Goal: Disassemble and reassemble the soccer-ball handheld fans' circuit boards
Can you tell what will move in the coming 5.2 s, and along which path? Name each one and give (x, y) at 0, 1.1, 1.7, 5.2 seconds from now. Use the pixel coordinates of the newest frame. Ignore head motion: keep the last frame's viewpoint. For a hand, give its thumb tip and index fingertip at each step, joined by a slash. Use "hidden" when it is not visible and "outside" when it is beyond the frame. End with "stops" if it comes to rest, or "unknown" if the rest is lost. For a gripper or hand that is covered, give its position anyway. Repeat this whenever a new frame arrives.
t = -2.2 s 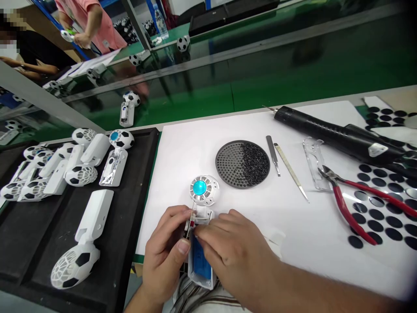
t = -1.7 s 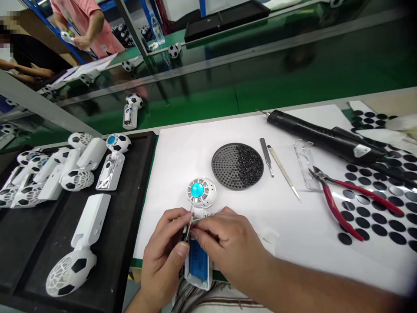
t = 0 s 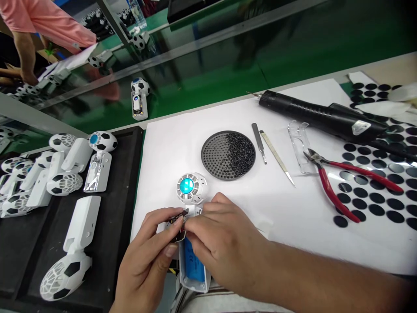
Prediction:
white soccer-ball handheld fan with open handle: (192, 214) (193, 216) (187, 218) (194, 272)
black circuit board: (177, 225) (179, 233) (171, 240) outside
left hand: (173, 244)/(184, 221) (178, 247)/(185, 227) (178, 248)/(171, 222) (187, 280)/(199, 235)
right hand: (193, 229)/(198, 245) (199, 237)/(199, 247) (193, 239)/(192, 245) (191, 281)/(186, 253)

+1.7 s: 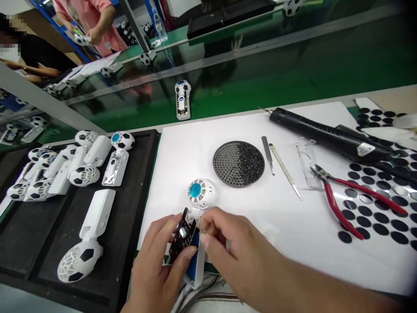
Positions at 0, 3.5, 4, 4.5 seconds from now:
white soccer-ball handheld fan with open handle: (199, 217) (207, 265) (201, 230) (170, 232)
black circuit board: (182, 237) outside (217, 276) (180, 277)
left hand: (187, 245)/(184, 219) (201, 270)/(210, 233) (196, 243)/(207, 225) (176, 229)/(187, 216)
right hand: (203, 237)/(203, 243) (207, 269)/(199, 247) (208, 302)/(220, 278) unknown

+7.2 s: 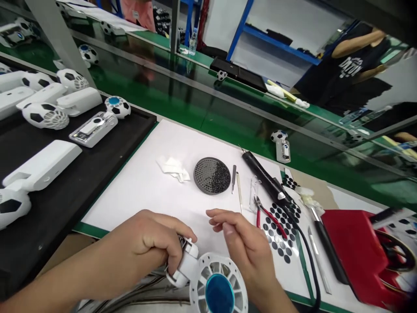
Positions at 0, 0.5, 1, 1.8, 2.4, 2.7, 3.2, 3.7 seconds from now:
white soccer-ball handheld fan with open handle: (196, 226) (207, 229) (203, 239) (195, 235) (194, 236) (195, 236) (193, 223) (190, 223)
black circuit board: hidden hidden (208, 259) (196, 265) (195, 268) (194, 269) (197, 252) (193, 252)
right hand: (229, 219)/(216, 216) (212, 253)/(217, 229) (221, 249)/(213, 224) (209, 263)/(194, 254) (202, 252)/(201, 236) (204, 241)/(198, 234) (201, 252)/(195, 251) (185, 275)/(176, 273)

